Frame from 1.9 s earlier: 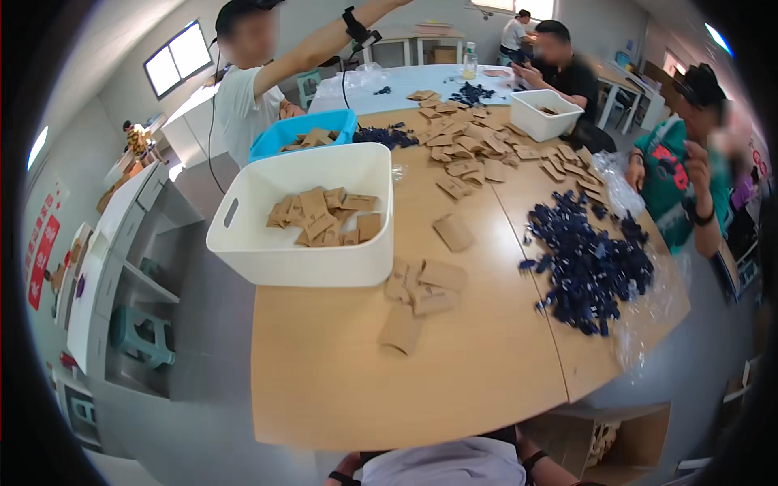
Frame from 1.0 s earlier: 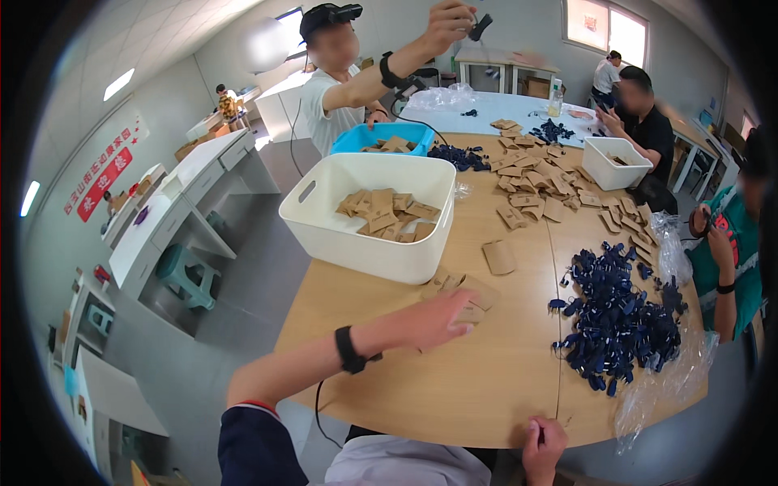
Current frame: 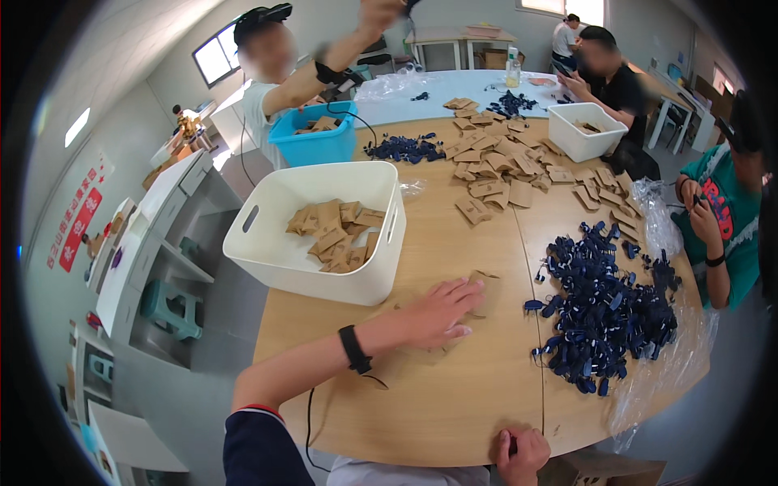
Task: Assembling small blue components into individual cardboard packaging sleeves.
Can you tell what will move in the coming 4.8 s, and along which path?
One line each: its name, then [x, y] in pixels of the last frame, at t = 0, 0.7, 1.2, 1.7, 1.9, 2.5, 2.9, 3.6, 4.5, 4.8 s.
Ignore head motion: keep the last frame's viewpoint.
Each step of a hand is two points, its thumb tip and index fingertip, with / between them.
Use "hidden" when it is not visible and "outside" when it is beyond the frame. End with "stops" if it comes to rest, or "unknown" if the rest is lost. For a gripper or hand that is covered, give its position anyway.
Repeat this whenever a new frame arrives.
plain brown cardboard sleeve: [484, 293] [472, 378] stops
bunch of brown cardboard sleeves: [483, 200] [483, 200] [483, 200] [483, 200] [483, 200] [484, 186] [478, 215] [469, 302] [440, 320] [440, 320]
left hand: [467, 328]/[482, 294] [403, 267]/[409, 225] [383, 269]/[390, 227] [458, 268]/[461, 227] [497, 220]/[484, 195] [493, 183]/[486, 164] [498, 214]/[495, 188] [463, 324]/[477, 286] [360, 411]/[340, 359] [350, 415]/[345, 356]

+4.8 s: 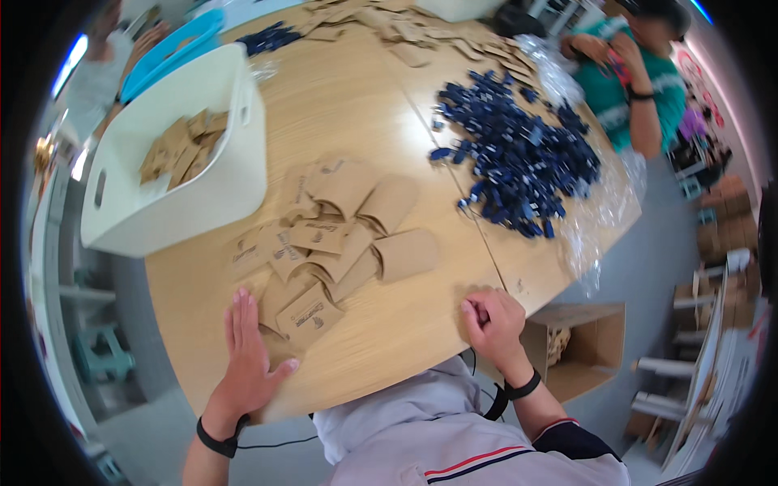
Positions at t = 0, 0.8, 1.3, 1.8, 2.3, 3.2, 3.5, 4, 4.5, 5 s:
printed brown cardboard sleeve: [309, 316] [309, 316] [309, 316] [309, 316] [309, 316] [389, 388] [418, 390] [387, 419] [384, 400] [346, 382]
coiled navy blue earphones: [452, 154] [443, 157] [491, 134] [456, 347] [438, 334] [540, 345] [477, 444] [411, 424] hidden hidden
left hand: [291, 365]/[248, 298] [276, 383]/[234, 314] [336, 451]/[280, 387] [453, 385]/[467, 361] [371, 360]/[368, 337] [394, 394]/[409, 371] [438, 397]/[434, 374] [430, 421]/[428, 399] [407, 400]/[411, 376] [341, 379]/[378, 347]
right hand: [468, 302]/[473, 303] [459, 190]/[454, 176] [508, 136]/[506, 112] [527, 412]/[538, 366] [436, 365]/[431, 346] [553, 396]/[578, 364] [500, 479]/[471, 478] [409, 445]/[395, 442] [405, 412]/[383, 413] [402, 414]/[394, 392]

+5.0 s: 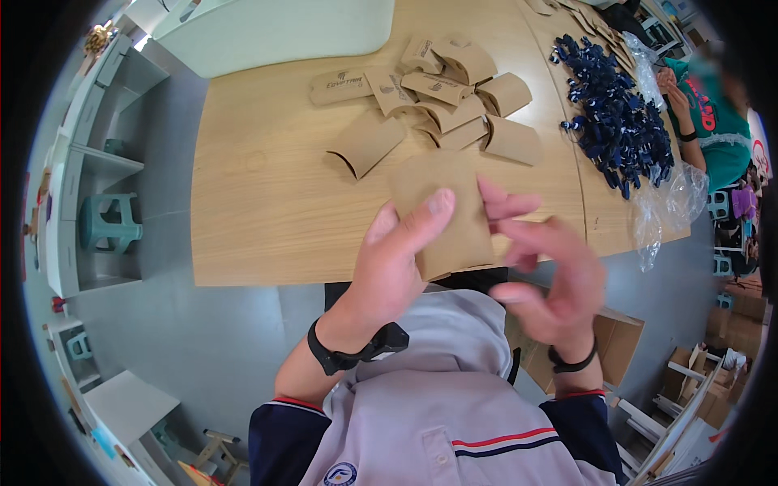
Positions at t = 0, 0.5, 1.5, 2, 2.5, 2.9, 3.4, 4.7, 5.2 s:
printed brown cardboard sleeve: [441, 215] [525, 179] [515, 266] [513, 299] [517, 220] [490, 263] [508, 191] [493, 346] [515, 269]
left hand: [452, 192]/[492, 184] [506, 230]/[516, 197] [493, 268]/[479, 254] [516, 292]/[505, 183] [489, 266]/[501, 257] [452, 275]/[488, 227] [493, 197]/[498, 187] [495, 331]/[504, 327] [467, 307]/[492, 189]
right hand: [494, 279]/[512, 227] [538, 242]/[544, 219] [477, 296]/[458, 284] [465, 290]/[466, 258] [488, 237]/[477, 187] [495, 254]/[493, 207] [515, 236]/[529, 210] [480, 376]/[454, 338] [541, 287]/[481, 259]

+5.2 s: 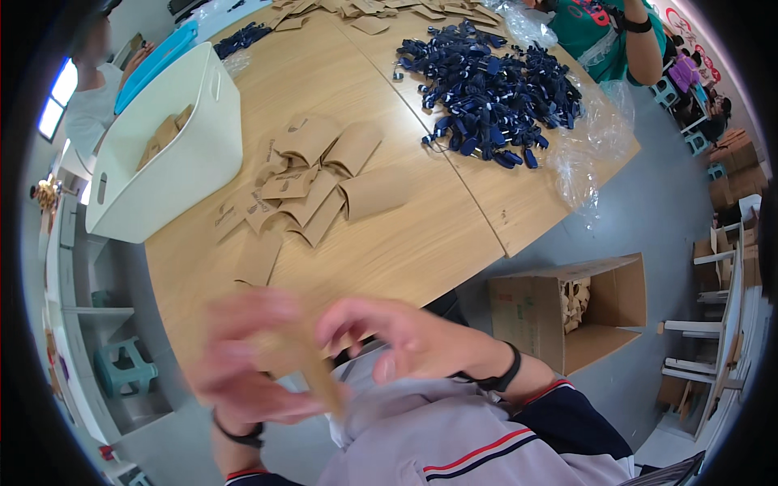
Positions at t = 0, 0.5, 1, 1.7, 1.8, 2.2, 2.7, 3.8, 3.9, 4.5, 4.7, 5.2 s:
printed brown cardboard sleeve: [258, 259] [258, 259] [258, 259] [258, 259] [258, 259] [258, 259] [258, 259] [353, 320] [359, 322] [352, 355] [345, 357] [352, 340]
coiled navy blue earphones: [507, 158] [499, 156] [514, 117] [397, 108] [394, 99] [421, 127] [447, 161] [378, 396] [365, 408] [284, 412] [278, 402] hidden
left hand: [330, 385]/[232, 337] [184, 459]/[88, 295] unknown
right hand: [383, 352]/[346, 336] [505, 162]/[507, 146] [530, 94]/[514, 86] [446, 34]/[423, 15] [454, 44]/[431, 23] [463, 63]/[442, 31] [520, 113]/[503, 64] [426, 389]/[370, 329] [413, 414]/[351, 350] [359, 358]/[312, 355] [359, 366]/[312, 353] [371, 346]/[340, 341]

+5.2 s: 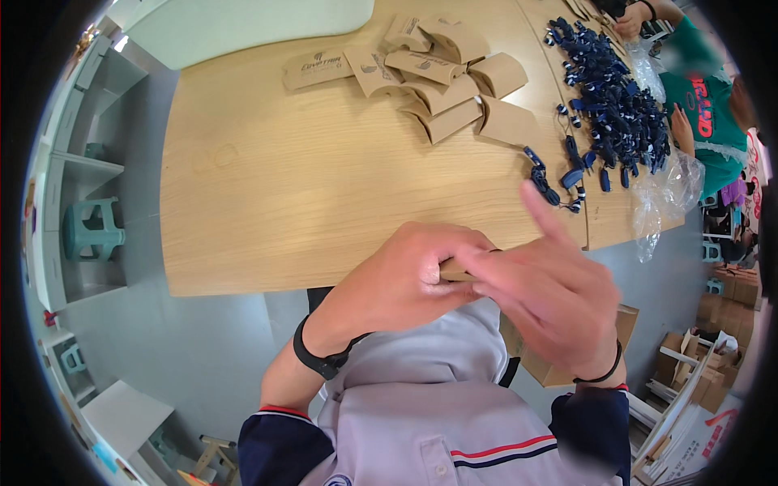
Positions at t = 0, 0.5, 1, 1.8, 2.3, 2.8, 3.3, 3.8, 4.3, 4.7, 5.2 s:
printed brown cardboard sleeve: [457, 270] [438, 242] [559, 152] [599, 303] [560, 286] [575, 252] [541, 315] [580, 229] [554, 200] [543, 280] [526, 332]
left hand: [477, 286]/[490, 263] [468, 265]/[474, 246] [508, 198]/[498, 150] [534, 330]/[533, 282] [531, 264]/[507, 239] [499, 302]/[538, 284] [474, 291]/[502, 276] [507, 235]/[509, 217] [490, 218]/[510, 193] [509, 257]/[529, 249] [508, 347]/[526, 330]
right hand: [488, 284]/[473, 265] [484, 280]/[485, 234] [512, 249]/[550, 208] [561, 326]/[492, 223] [461, 262]/[478, 210] [509, 281]/[481, 213] [520, 296]/[518, 232] [518, 265]/[540, 243] [528, 255]/[546, 223] [493, 300]/[494, 249] [527, 394]/[488, 344]

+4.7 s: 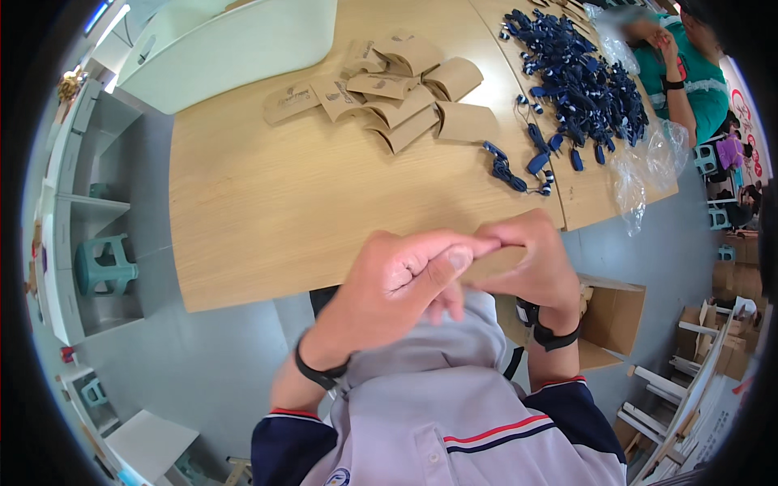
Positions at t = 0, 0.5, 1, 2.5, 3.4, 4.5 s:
printed brown cardboard sleeve: [496, 262] [485, 314] [194, 64] hidden hidden hidden
brown cardboard sleeve: [408, 130] [408, 130] [408, 130] [408, 130] [459, 195] [481, 249]
coiled navy blue earphones: [506, 171] [506, 171] [497, 159] [538, 191] [645, 152] [584, 221]
left hand: [460, 245]/[484, 236] [477, 330]/[496, 314] [239, 99]/[152, 5] [504, 206]/[505, 156] [456, 211]/[483, 176] [493, 269]/[500, 224]
right hand: [467, 289]/[462, 242] [504, 376]/[463, 331] [475, 184]/[491, 145] [541, 197]/[560, 165] [672, 163]/[693, 124] [604, 255]/[627, 162]

